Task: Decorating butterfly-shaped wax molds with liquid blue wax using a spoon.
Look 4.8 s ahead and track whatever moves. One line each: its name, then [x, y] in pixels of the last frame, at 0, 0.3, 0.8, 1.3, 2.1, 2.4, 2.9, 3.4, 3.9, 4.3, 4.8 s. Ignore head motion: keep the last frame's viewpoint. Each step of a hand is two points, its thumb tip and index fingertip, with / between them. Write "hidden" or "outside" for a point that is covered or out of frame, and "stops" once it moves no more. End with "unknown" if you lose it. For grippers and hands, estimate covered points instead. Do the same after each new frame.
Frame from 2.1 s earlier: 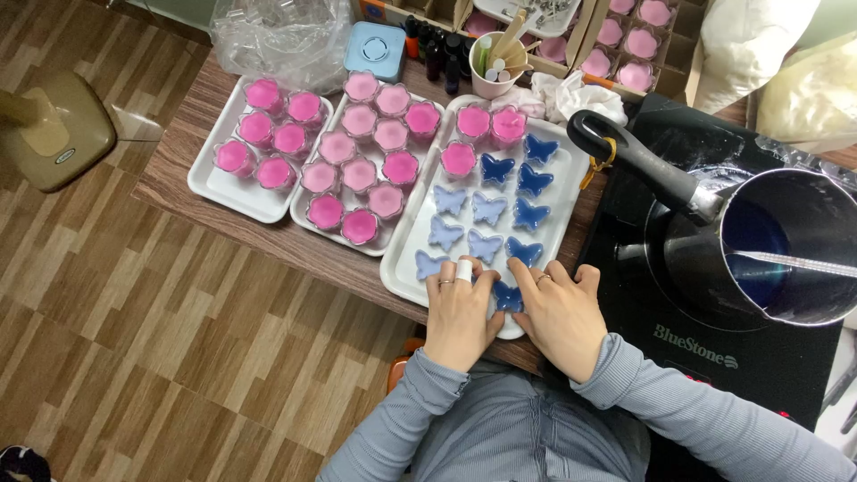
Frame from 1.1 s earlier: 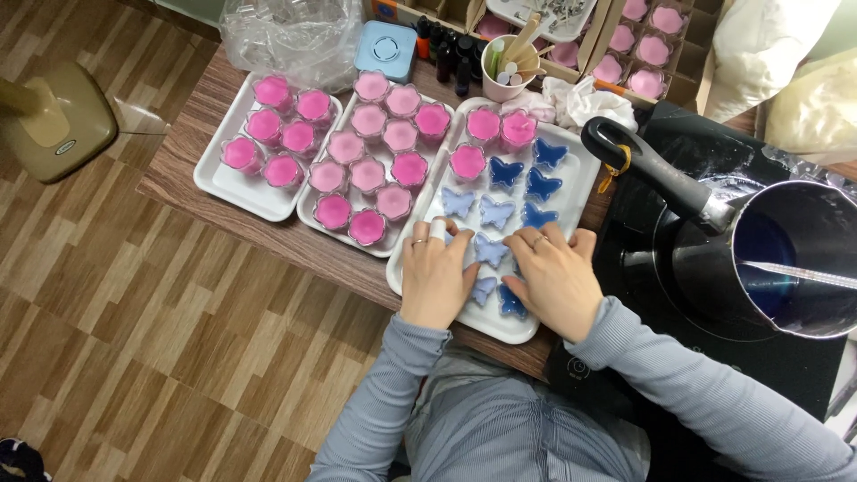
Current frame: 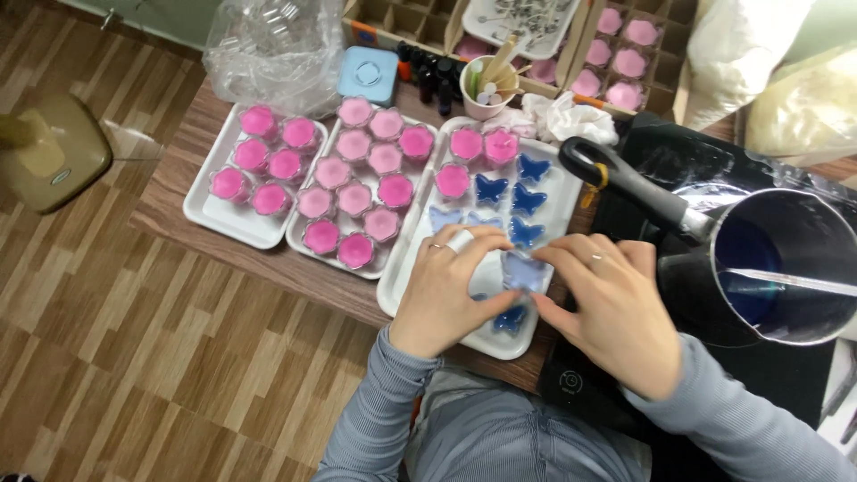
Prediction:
blue butterfly-shaped wax mold: [524, 272] [618, 278] [702, 279] [737, 254] [751, 241] [771, 245] [740, 237] [731, 247] [774, 256] [779, 258] [783, 258]
long metal spoon: [774, 277] [774, 277] [774, 277] [780, 285] [805, 289] [796, 305] [790, 293] [846, 283] outside outside outside
left hand: [516, 295]/[508, 245] [600, 305]/[593, 248] [686, 308]/[679, 250] [720, 283]/[717, 225] [735, 267]/[732, 213] [750, 272]/[751, 215] [728, 262]/[718, 210] [721, 275]/[709, 220] [763, 285]/[754, 234] [781, 283]/[765, 233] [781, 284]/[770, 231]
right hand: [535, 301]/[537, 256] [641, 320]/[674, 260] outside [856, 293]/outside outside outside outside outside outside outside outside

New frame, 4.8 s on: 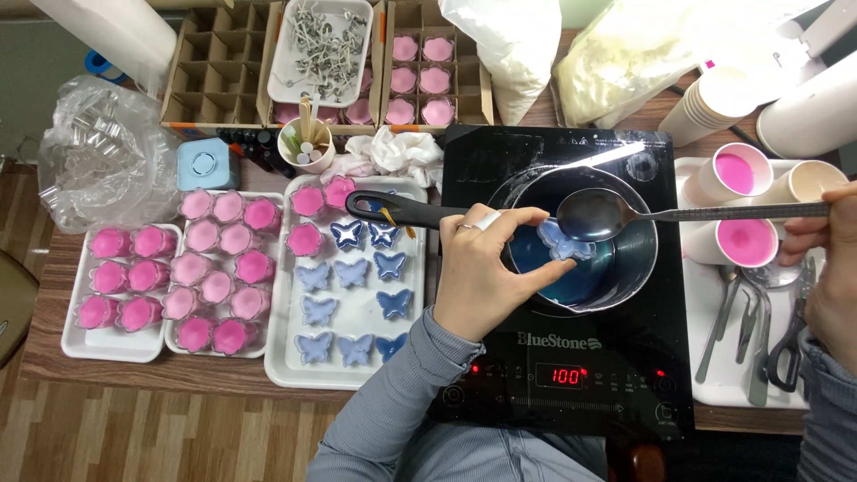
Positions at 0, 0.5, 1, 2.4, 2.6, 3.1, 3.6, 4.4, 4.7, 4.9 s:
blue butterfly-shaped wax mold: [565, 242] [561, 242] [528, 235] [530, 234] [538, 235] [556, 231] [556, 231] [543, 233] [530, 232] [528, 232]
long metal spoon: [696, 214] [708, 209] [656, 205] [657, 214] [690, 198] [679, 205] [683, 210] [703, 190] [646, 211] [625, 218]
left hand: [569, 267]/[546, 221] [564, 269]/[541, 222] [530, 270]/[500, 222] [532, 266]/[504, 220] [538, 268]/[511, 219] [560, 257]/[536, 212] [558, 257]/[534, 212] [542, 267]/[517, 219] [530, 266]/[501, 217] [529, 267]/[499, 218]
right hand: [837, 209]/[805, 217] [849, 228]/[826, 215] [746, 203]/[742, 204] [764, 214]/[756, 220] [812, 201]/[803, 201] [811, 198]/[795, 200] [832, 214]/[810, 217] [824, 196]/[806, 201] [735, 205]/[730, 207] [700, 213]/[697, 213]

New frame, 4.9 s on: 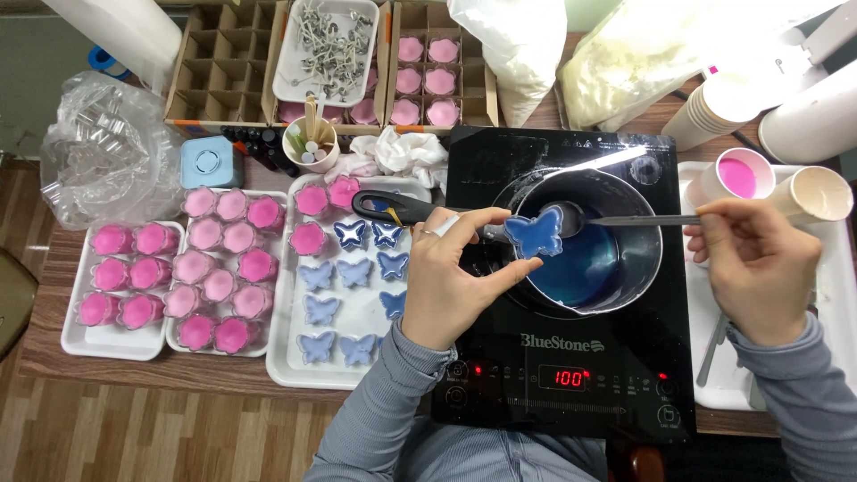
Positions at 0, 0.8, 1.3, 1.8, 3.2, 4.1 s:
blue butterfly-shaped wax mold: [534, 233] [534, 231] [539, 233] [558, 235] [562, 238] [555, 232]
long metal spoon: [629, 221] [616, 249] [669, 212] [704, 194] [705, 215] [737, 186]
left hand: [534, 268]/[505, 218] [535, 266]/[505, 216] [537, 268]/[511, 218] [559, 266]/[536, 219] [563, 265]/[541, 215] [553, 264]/[533, 216]
right hand: [704, 217]/[701, 216] [699, 238]/[689, 231] [780, 206]/[772, 210] [831, 182]/[812, 192] outside/[824, 233] outside/[837, 229]

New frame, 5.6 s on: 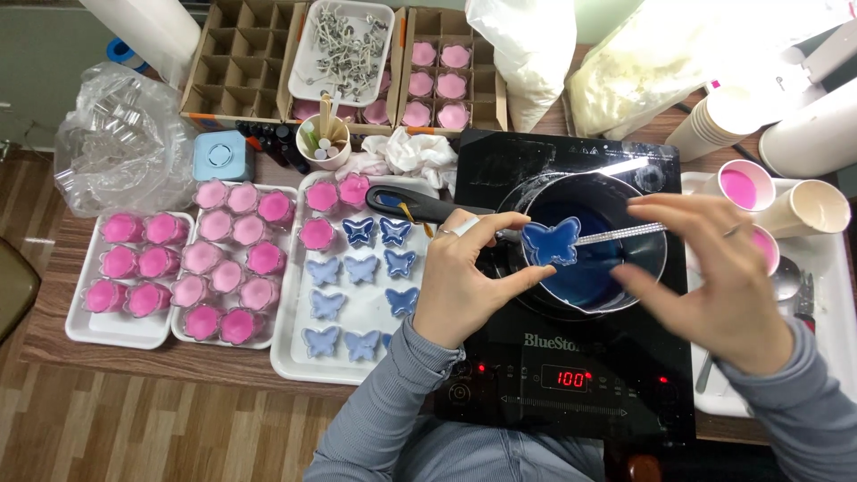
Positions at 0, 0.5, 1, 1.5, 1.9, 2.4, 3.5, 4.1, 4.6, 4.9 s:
blue butterfly-shaped wax mold: [550, 242] [522, 256] [459, 275] [391, 286] [362, 288] [357, 289] [357, 290] [360, 297] stops
left hand: [547, 272]/[527, 221] [517, 286]/[497, 234] [451, 307]/[430, 259] [381, 315]/[360, 269] [350, 312]/[332, 272] [348, 309]/[333, 274] [351, 313]/[334, 275] [345, 272]/[335, 254] [354, 281]/[334, 246] [351, 287]/[333, 251]
right hand: [617, 273]/[640, 211] [542, 286]/[553, 211] [477, 306]/[475, 229] [406, 315]/[395, 250] [374, 313]/[359, 253] [363, 311]/[350, 260] [360, 306]/[352, 264] [360, 277]/[353, 242] [359, 277]/[347, 237] [350, 288]/[336, 246]

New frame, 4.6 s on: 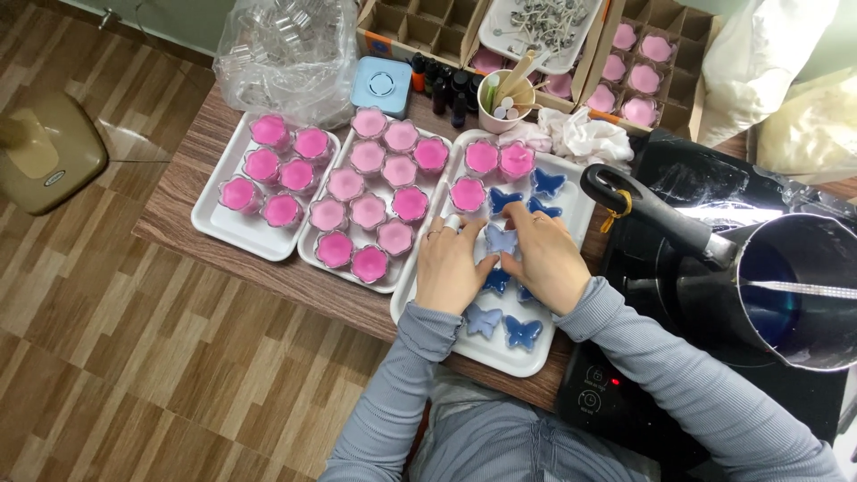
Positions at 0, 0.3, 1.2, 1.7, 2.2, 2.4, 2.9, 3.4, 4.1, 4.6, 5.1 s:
blue butterfly-shaped wax mold: [501, 241] [503, 247] [671, 311] [674, 290] [687, 288] [685, 288] [709, 289] [699, 279] [715, 278] [783, 279] [786, 279]
long metal spoon: [790, 287] [790, 287] [790, 287] [778, 287] [797, 303] [790, 307] [777, 325] [776, 319] [823, 315] [856, 316] [846, 316]
left hand: [493, 260]/[484, 220] [497, 267]/[493, 225] [671, 338]/[668, 287] [679, 320]/[672, 271] [696, 314]/[689, 268] [693, 314]/[686, 266] [720, 316]/[712, 263] [710, 307]/[703, 255] [725, 304]/[722, 251] [792, 312]/[786, 250] [803, 309]/[788, 250]
right hand: [502, 258]/[505, 215] [506, 268]/[510, 222] outside outside outside outside outside outside outside outside outside

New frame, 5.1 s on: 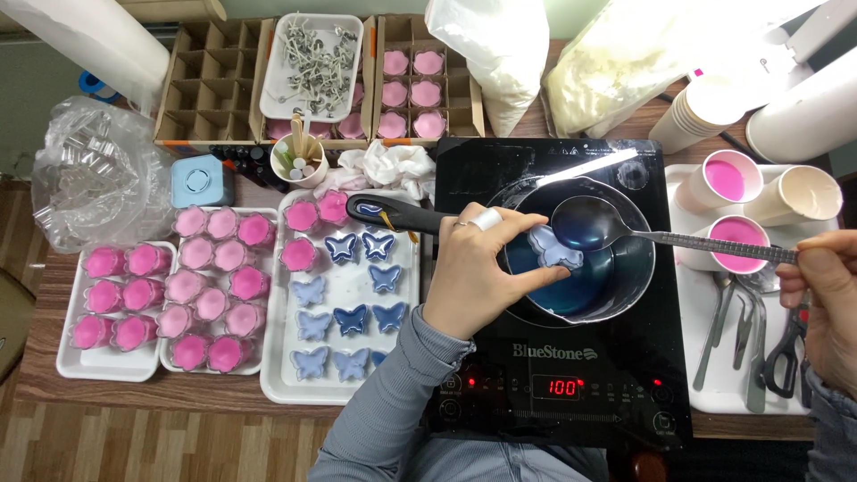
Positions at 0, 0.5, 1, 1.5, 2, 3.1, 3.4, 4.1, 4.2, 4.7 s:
blue butterfly-shaped wax mold: [554, 249] [552, 249] [540, 251] [520, 250] [517, 238] [518, 239] [517, 256] [544, 250] stops
long metal spoon: [682, 241] [688, 246] [702, 225] [650, 255] [622, 268] [636, 252] [670, 235] [675, 229] stops
left hand: [563, 278]/[541, 225] [560, 278]/[538, 226] [546, 283]/[524, 232] [530, 279]/[505, 231] [526, 267]/[500, 219] [527, 269]/[500, 220] [530, 287]/[503, 241] [560, 278]/[530, 229] stops
right hand: [812, 260]/[801, 268] [829, 286]/[804, 290] [821, 253]/[809, 260] [743, 255]/[743, 256] [703, 261]/[699, 248] [731, 254]/[724, 250] [782, 245]/[778, 248] [808, 226]/[799, 236] [809, 227]/[800, 237] [817, 238]/[804, 249]

